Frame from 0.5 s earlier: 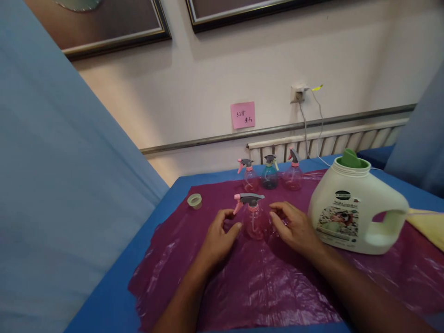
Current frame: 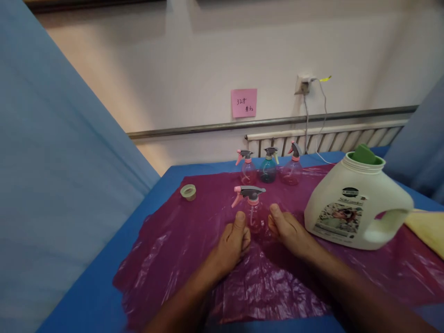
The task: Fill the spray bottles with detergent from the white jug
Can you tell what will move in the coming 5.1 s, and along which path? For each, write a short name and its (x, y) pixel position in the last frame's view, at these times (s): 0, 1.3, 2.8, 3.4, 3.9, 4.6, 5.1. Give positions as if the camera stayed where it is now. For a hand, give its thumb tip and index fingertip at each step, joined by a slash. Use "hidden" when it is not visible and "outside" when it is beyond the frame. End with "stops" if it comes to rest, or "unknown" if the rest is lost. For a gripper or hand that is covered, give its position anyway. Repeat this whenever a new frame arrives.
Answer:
clear pink spray bottle body: (255, 219) (257, 216) (252, 215) (254, 214) (257, 213) (260, 211) (262, 213)
pink and grey spray head with tube: (250, 193) (251, 192) (250, 193) (237, 189) (199, 191) (189, 236) (185, 243)
left hand: (242, 213)/(242, 249) (250, 211)/(240, 190) (254, 201)/(242, 186) (248, 195)/(242, 191) (218, 189)/(204, 180) (190, 238)/(198, 228) (168, 250)/(186, 232)
right hand: (269, 208)/(279, 234) (256, 221)/(257, 195) (252, 222)/(253, 199) (251, 223)/(253, 200) (252, 221)/(256, 198) (256, 219)/(261, 199) (257, 219)/(263, 199)

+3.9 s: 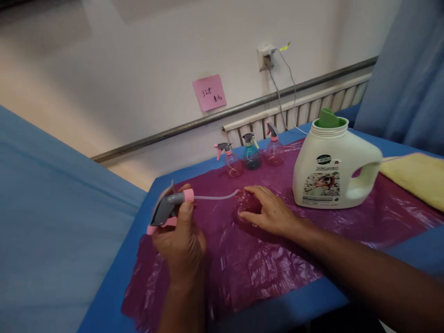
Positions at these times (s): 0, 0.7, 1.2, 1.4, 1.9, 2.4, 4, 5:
pink and grey spray head with tube: (169, 205) (184, 246) (183, 253) (184, 252) (173, 253) stops
white detergent jug with green spout: (332, 167) (332, 167) (332, 167) (332, 167) (332, 167) (332, 167) (329, 172) (306, 174)
left hand: (192, 196)/(175, 191) (186, 247)/(192, 235) (168, 265)/(182, 243) (184, 262)/(185, 241) (212, 235)/(204, 211) (257, 214)/(242, 193) (252, 212)/(235, 193) (249, 212)/(233, 193)
right hand: (243, 213)/(242, 190) (247, 210)/(247, 190) (248, 209)/(250, 189) (247, 208)/(250, 188) (248, 208)/(250, 186) (256, 194)/(253, 181) (385, 147)/(367, 170) (328, 147)/(340, 168)

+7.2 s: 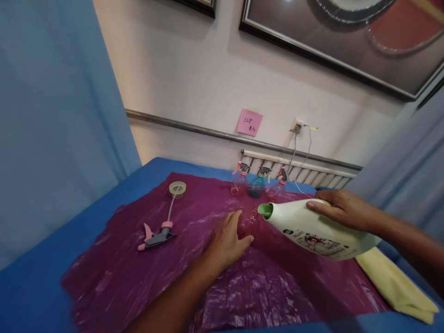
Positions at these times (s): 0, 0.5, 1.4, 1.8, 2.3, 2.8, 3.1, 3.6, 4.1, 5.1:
white detergent jug with green spout: (325, 229) (323, 229) (325, 228) (325, 227) (325, 227) (326, 226) (326, 224) (328, 222) stops
right hand: (306, 204)/(321, 215) (304, 205)/(319, 214) (306, 205)/(321, 213) (305, 203)/(319, 211) (304, 203)/(317, 211) (303, 202)/(316, 210) (303, 202)/(317, 209) (303, 200)/(319, 207) stops

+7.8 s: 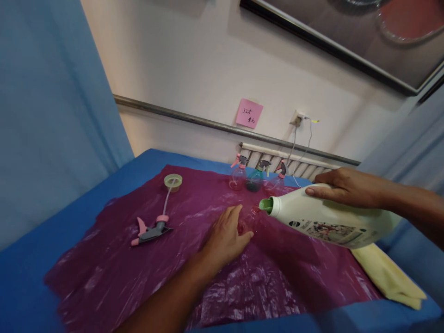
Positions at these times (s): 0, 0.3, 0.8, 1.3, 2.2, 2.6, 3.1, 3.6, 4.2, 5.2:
white detergent jug with green spout: (333, 216) (333, 216) (333, 216) (333, 216) (334, 216) (334, 216) (334, 216) (334, 216) (334, 216) (313, 216)
right hand: (307, 194)/(322, 199) (306, 193)/(321, 200) (306, 192)/(319, 199) (307, 193)/(321, 199) (306, 193)/(321, 199) (307, 193)/(320, 199) (305, 193)/(319, 199) (305, 192)/(319, 198) (305, 192)/(321, 199) (335, 199)/(337, 219)

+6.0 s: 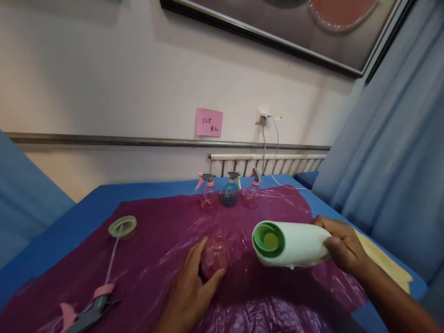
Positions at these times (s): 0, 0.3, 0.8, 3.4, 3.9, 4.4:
pink and grey spray head with tube: (90, 314) (90, 314) hidden outside (246, 181) (230, 217)
white detergent jug with green spout: (293, 244) (297, 241) (298, 233) (311, 256) stops
right hand: (328, 241)/(318, 247) (337, 238)/(321, 245) (340, 228)/(324, 238) outside (233, 201)/(234, 187) (222, 235)/(222, 231)

